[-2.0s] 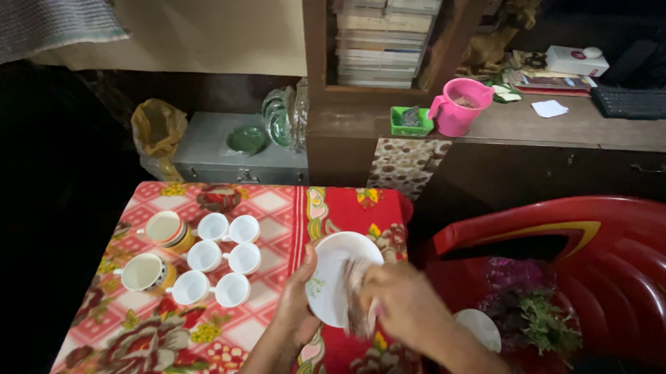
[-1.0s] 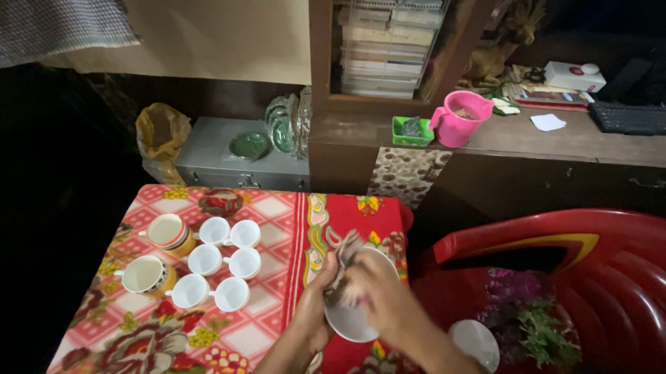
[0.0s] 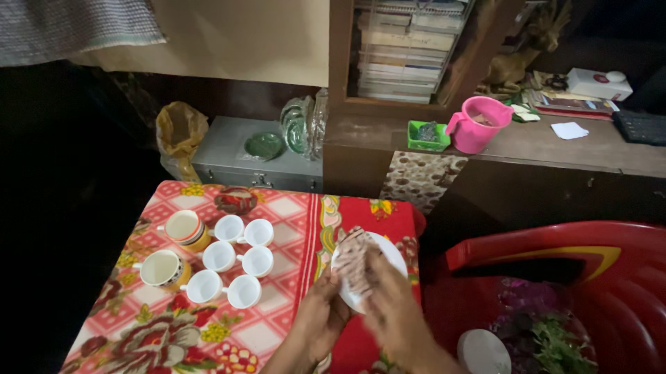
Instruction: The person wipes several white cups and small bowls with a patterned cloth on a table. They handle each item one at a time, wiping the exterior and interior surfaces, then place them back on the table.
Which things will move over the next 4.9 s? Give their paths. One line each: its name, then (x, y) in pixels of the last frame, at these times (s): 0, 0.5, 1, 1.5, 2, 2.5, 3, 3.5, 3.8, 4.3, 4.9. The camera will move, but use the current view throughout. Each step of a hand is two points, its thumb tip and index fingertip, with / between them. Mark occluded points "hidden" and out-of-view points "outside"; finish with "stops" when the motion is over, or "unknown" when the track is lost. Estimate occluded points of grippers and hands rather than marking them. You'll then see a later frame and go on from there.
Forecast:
white saucer with green floral print: (369, 272) (368, 272) (372, 273) (373, 269) (373, 270) (350, 281) (345, 299) (340, 294) (337, 300) (340, 298) (324, 296)
brown patterned cloth: (354, 265) (343, 258) (342, 261) (343, 253) (355, 241) (338, 299) (329, 279) (322, 303) (333, 274) (338, 294) (343, 319)
left hand: (337, 272)/(351, 255) (335, 281)/(352, 269) (336, 279)/(353, 268) (336, 276)/(352, 263) (333, 267)/(355, 263) (307, 251)/(335, 242) (323, 257)/(342, 250) (305, 257)/(337, 251) (312, 258)/(342, 252) (307, 255)/(342, 245) (287, 257)/(327, 244)
right hand: (364, 299)/(372, 254) (347, 302)/(336, 271) (348, 302)/(333, 272) (350, 289)/(337, 258) (361, 278)/(352, 248) (363, 334)/(346, 292) (346, 304)/(325, 276) (355, 343)/(320, 308) (363, 306)/(331, 277) (358, 329)/(321, 305) (363, 346)/(331, 333)

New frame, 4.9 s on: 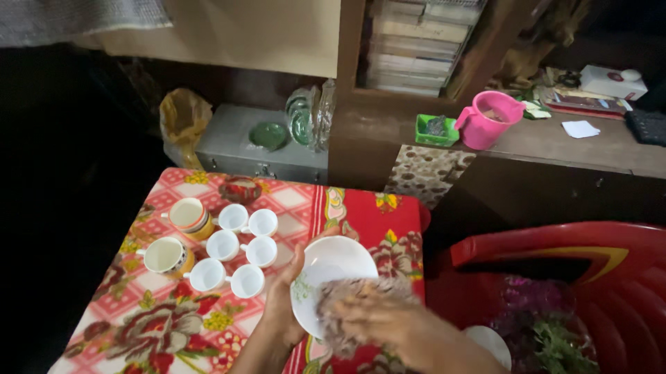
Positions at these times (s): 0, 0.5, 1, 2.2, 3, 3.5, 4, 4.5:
white saucer with green floral print: (333, 286) (338, 291) (342, 291) (338, 278) (374, 258) (377, 266) (372, 272) (369, 273)
brown patterned cloth: (352, 309) (371, 283) (357, 265) (339, 295) (371, 266) (378, 263) (386, 251) (391, 248)
left hand: (297, 245)/(337, 234) (303, 250)/(343, 239) (309, 247)/(343, 240) (298, 234)/(336, 230) (335, 272)/(349, 258) (344, 276)/(359, 257) (343, 265)/(364, 258) (342, 265)/(362, 254)
right hand: (371, 336)/(340, 322) (397, 303)/(347, 286) (363, 293)/(343, 272) (358, 322)/(332, 289) (349, 304)/(339, 272) (356, 289)/(345, 251) (367, 271)/(357, 237) (373, 251)/(366, 217)

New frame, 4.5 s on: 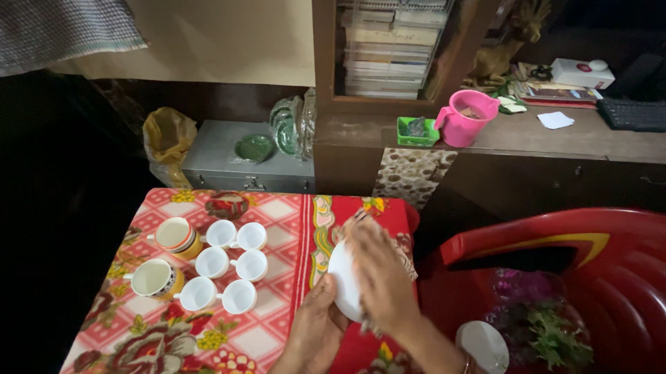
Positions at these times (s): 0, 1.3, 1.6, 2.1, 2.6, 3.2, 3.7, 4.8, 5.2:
white saucer with green floral print: (356, 280) (359, 281) (372, 270) (363, 304) (356, 299) (337, 301) (324, 315) (358, 290) (349, 301)
brown patterned cloth: (375, 255) (374, 255) (367, 271) (383, 290) (375, 297) (358, 296) (340, 310) (367, 298) (365, 289)
left hand: (328, 274)/(348, 262) (330, 280)/(349, 265) (328, 288)/(344, 273) (367, 324)/(371, 300) (362, 329)/(355, 294) (336, 342)/(347, 318) (330, 355)/(333, 348) (315, 292)/(344, 275) (298, 294)/(342, 272)
right hand: (356, 259)/(348, 225) (350, 274)/(339, 238) (325, 303)/(319, 264) (369, 250)/(370, 251) (365, 246)/(365, 252) (360, 245)/(347, 260) (340, 259)/(330, 264) (343, 325)/(327, 287) (337, 317)/(324, 277)

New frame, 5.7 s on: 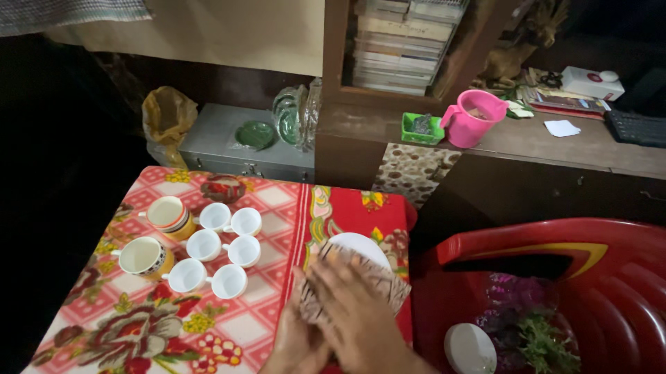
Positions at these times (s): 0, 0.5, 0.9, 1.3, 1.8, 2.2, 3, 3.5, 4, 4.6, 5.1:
white saucer with green floral print: (353, 272) (364, 272) (364, 285) (355, 284) (350, 278) (351, 279) (338, 269) (328, 285) (318, 287) (316, 290) (318, 296)
brown patterned cloth: (356, 283) (363, 280) (444, 236) (399, 253) (376, 267) (371, 262) (382, 319) (348, 324) (346, 278) (330, 280) (323, 263)
left hand: (293, 273)/(335, 262) (304, 281)/(330, 261) (333, 283)/(354, 268) (322, 275)/(345, 263) (311, 271)/(342, 259) (315, 275)/(343, 259) (314, 261)/(326, 248) (271, 259)/(330, 257) (268, 255)/(318, 248) (279, 265)/(316, 257) (283, 263)/(318, 257)
right hand: (325, 308)/(318, 269) (324, 311)/(324, 266) (475, 209)/(452, 203) (418, 229)/(405, 213) (362, 252)/(366, 214) (364, 234)/(357, 216) (362, 295)/(359, 273) (343, 343)/(325, 303) (336, 280)/(337, 234) (337, 303)/(331, 296) (329, 280)/(316, 265)

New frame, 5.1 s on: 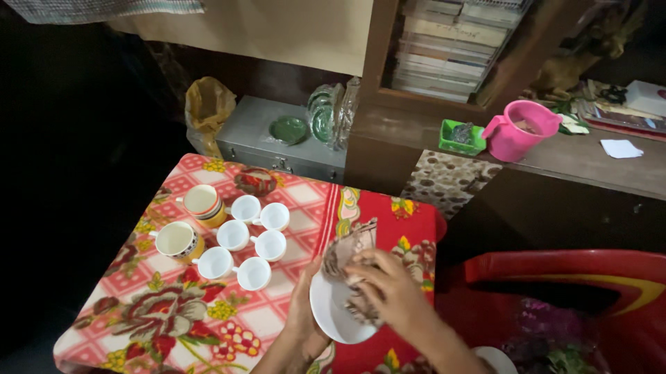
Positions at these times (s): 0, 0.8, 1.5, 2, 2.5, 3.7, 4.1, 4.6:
white saucer with green floral print: (346, 299) (345, 303) (328, 283) (326, 261) (324, 239) (320, 231) stops
brown patterned cloth: (354, 266) (356, 289) (395, 297) (355, 299) (345, 276) (354, 266) (316, 227) (319, 232)
left hand: (313, 262)/(349, 259) (319, 270)/(349, 266) (291, 266)/(314, 265) (303, 265)/(305, 256) (314, 258)/(305, 246) (312, 252)/(312, 254) (312, 254)/(310, 259) (312, 255)/(308, 253)
right hand: (359, 285)/(347, 268) (371, 307)/(361, 300) (401, 264)/(386, 270) (348, 272)/(345, 278) (342, 249)/(340, 256) (346, 260)/(353, 252) (319, 244)/(316, 226) (323, 238)/(310, 225)

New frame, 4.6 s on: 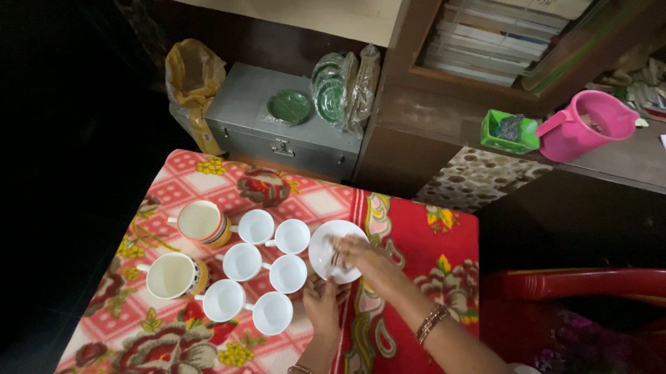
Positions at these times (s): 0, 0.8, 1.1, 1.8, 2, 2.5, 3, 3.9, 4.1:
white saucer with green floral print: (339, 251) (341, 249) (350, 271) stops
brown patterned cloth: (341, 255) (341, 287) (443, 304) outside outside outside outside outside outside
white saucer with green floral print: (522, 370) (522, 370) (522, 370) (522, 370) (522, 370) outside outside outside outside
left hand: (331, 278)/(326, 274) (330, 284)/(324, 275) (329, 293)/(330, 287) outside outside outside/(528, 368) outside outside outside
right hand: (347, 262)/(331, 246) (347, 287)/(334, 278) (466, 297)/(452, 284) outside outside outside outside outside outside

